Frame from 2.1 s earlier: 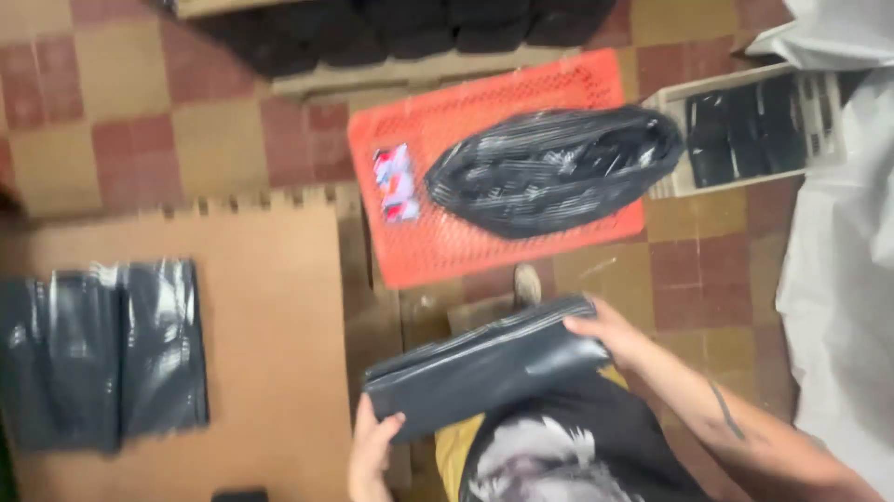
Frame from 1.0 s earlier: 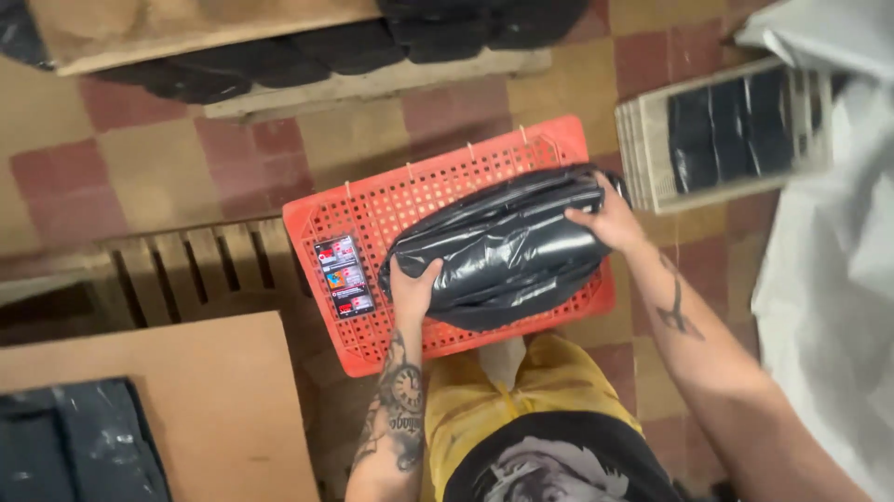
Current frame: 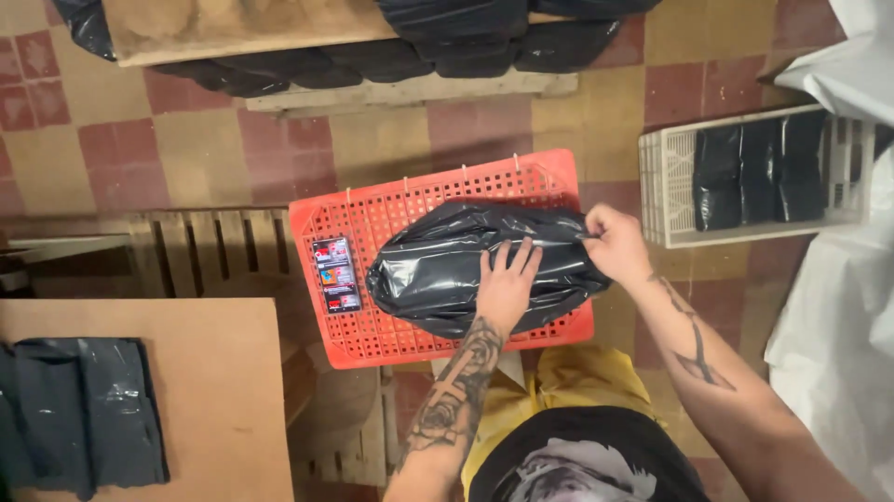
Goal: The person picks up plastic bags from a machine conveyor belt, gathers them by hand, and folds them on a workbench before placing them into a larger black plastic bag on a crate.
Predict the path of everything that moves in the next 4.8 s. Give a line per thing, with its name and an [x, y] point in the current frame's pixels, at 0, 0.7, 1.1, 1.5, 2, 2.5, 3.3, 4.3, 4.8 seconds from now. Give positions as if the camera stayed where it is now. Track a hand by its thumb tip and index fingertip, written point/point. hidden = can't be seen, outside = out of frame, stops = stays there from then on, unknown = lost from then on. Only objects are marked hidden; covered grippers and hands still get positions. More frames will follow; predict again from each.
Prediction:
folded bundle of black plastic bags: [478, 272] [480, 271] [459, 294] [467, 284] hidden hidden hidden hidden hidden
large black plastic sack: [486, 268] [477, 287] [502, 280] [494, 273] [483, 260] [481, 274] [499, 295] [481, 282] [494, 288]
left hand: [526, 277]/[538, 250] [536, 297]/[535, 255] [396, 270]/[380, 256] [388, 267]/[382, 260] [365, 310]/[374, 321] [343, 330]/[354, 332] [429, 327]/[436, 319] [487, 271]/[495, 252] [483, 285]/[502, 271]
right hand: [589, 239]/[594, 235] [594, 265]/[580, 254] [422, 327]/[405, 306] [424, 307]/[405, 271] [429, 297]/[425, 269] [441, 300]/[437, 277] [562, 342]/[575, 313] [538, 339]/[529, 333] [539, 347]/[536, 320]

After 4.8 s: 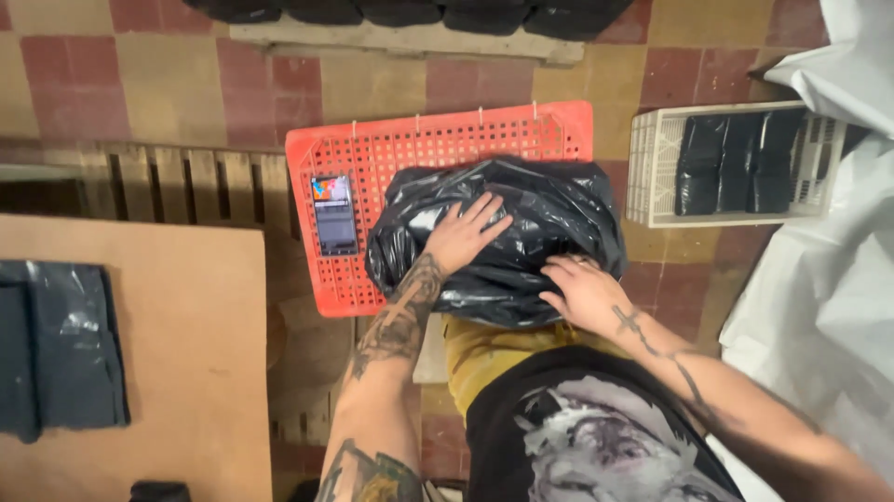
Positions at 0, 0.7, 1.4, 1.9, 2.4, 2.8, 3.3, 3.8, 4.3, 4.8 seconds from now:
large black plastic sack: [496, 240] [508, 235] [520, 239] [507, 242] [489, 233] [504, 216] stops
stack of glossy black plastic bags: [56, 349] [56, 349] [56, 349] [56, 349] [56, 349] [56, 349] [56, 349] [17, 354] [30, 380] [160, 373]
left hand: [489, 233]/[510, 219] [430, 239]/[432, 224] [357, 196]/[310, 188] [421, 219]/[419, 201] [549, 231]/[569, 210] [423, 231]/[354, 197] [345, 418]/[345, 414] [118, 381]/[68, 371] [102, 410]/[100, 404] [77, 390]/[21, 390]
right hand: [543, 295]/[542, 269] [527, 239]/[525, 200] [530, 243]/[530, 205] [557, 221]/[554, 211] [589, 223]/[602, 217] [507, 257]/[498, 251] [464, 266]/[467, 260] [308, 418]/[315, 405] [125, 429]/[152, 398] [282, 398]/[292, 378]

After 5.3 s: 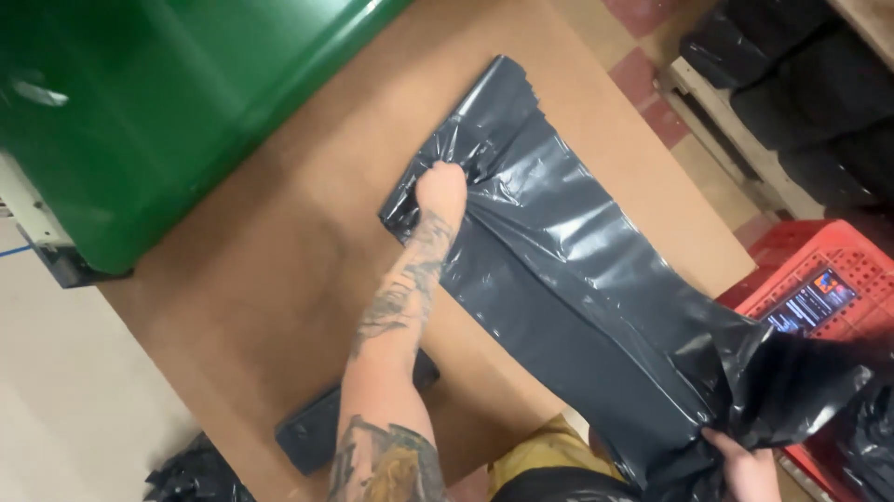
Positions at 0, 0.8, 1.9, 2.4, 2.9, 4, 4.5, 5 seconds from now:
stack of glossy black plastic bags: [587, 279] [640, 349] [517, 281] [498, 260] [520, 293] [550, 286] [573, 307] [585, 306]
left hand: [463, 177]/[452, 183] outside/[695, 465] [429, 281]/[382, 282] [414, 264]/[408, 246] [434, 316]/[442, 317] [509, 364]/[508, 354] [489, 330]/[479, 323] [517, 351]/[497, 323]
right hand: [704, 428]/[720, 415] [832, 422]/[788, 407] [541, 207]/[571, 183] [568, 186]/[568, 168] [615, 276]/[592, 278] [633, 317]/[627, 305] [611, 255]/[621, 242] [629, 283]/[613, 243]

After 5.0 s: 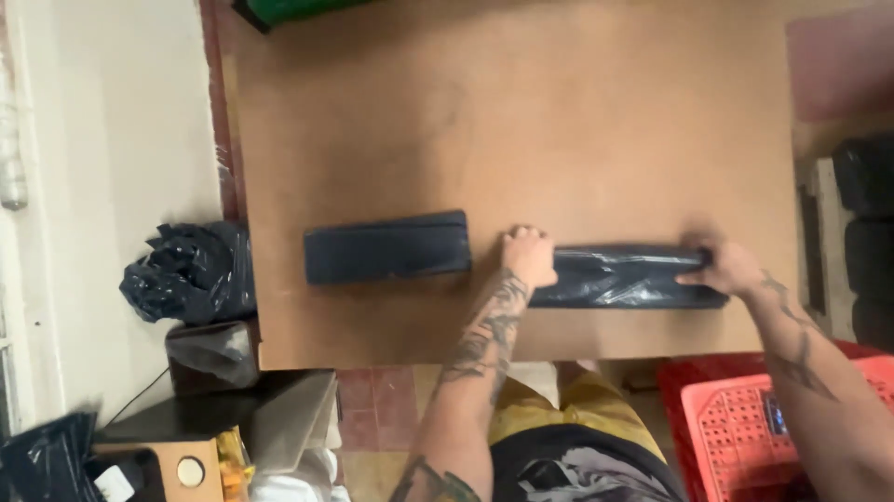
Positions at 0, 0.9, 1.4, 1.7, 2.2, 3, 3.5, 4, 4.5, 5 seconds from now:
stack of glossy black plastic bags: [626, 276] [375, 238] [416, 312] [540, 418] outside outside outside outside outside outside
folded bundle of black plastic bags: [387, 247] [385, 248] [417, 318] [524, 402] outside hidden hidden hidden hidden hidden
left hand: [547, 273]/[544, 243] [305, 228]/[297, 235] [371, 291]/[359, 279] [472, 344]/[479, 315] outside outside outside outside [781, 481]/[769, 468] outside
right hand: [677, 280]/[684, 243] [432, 224]/[467, 220] [470, 299]/[491, 307] [602, 479]/[609, 458] outside outside outside outside outside outside

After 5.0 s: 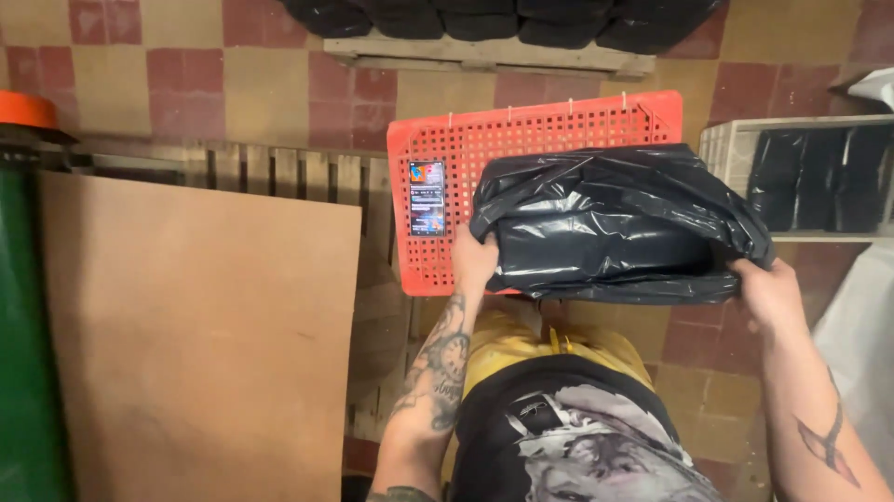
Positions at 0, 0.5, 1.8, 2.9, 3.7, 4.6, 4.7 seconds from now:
large black plastic sack: [615, 223] [620, 244] [658, 261] [607, 256] [603, 230] [667, 239] [661, 239]
left hand: [489, 233]/[474, 226] [459, 243]/[453, 256] [422, 276]/[410, 290] [441, 260]/[440, 262] [631, 260]/[667, 263] [549, 219]/[499, 195] [499, 226]/[489, 204]
right hand: [735, 262]/[741, 270] [765, 282]/[762, 294] outside [791, 250]/[790, 251] [828, 215]/[780, 243] [832, 268]/[841, 247] [827, 273]/[836, 245]

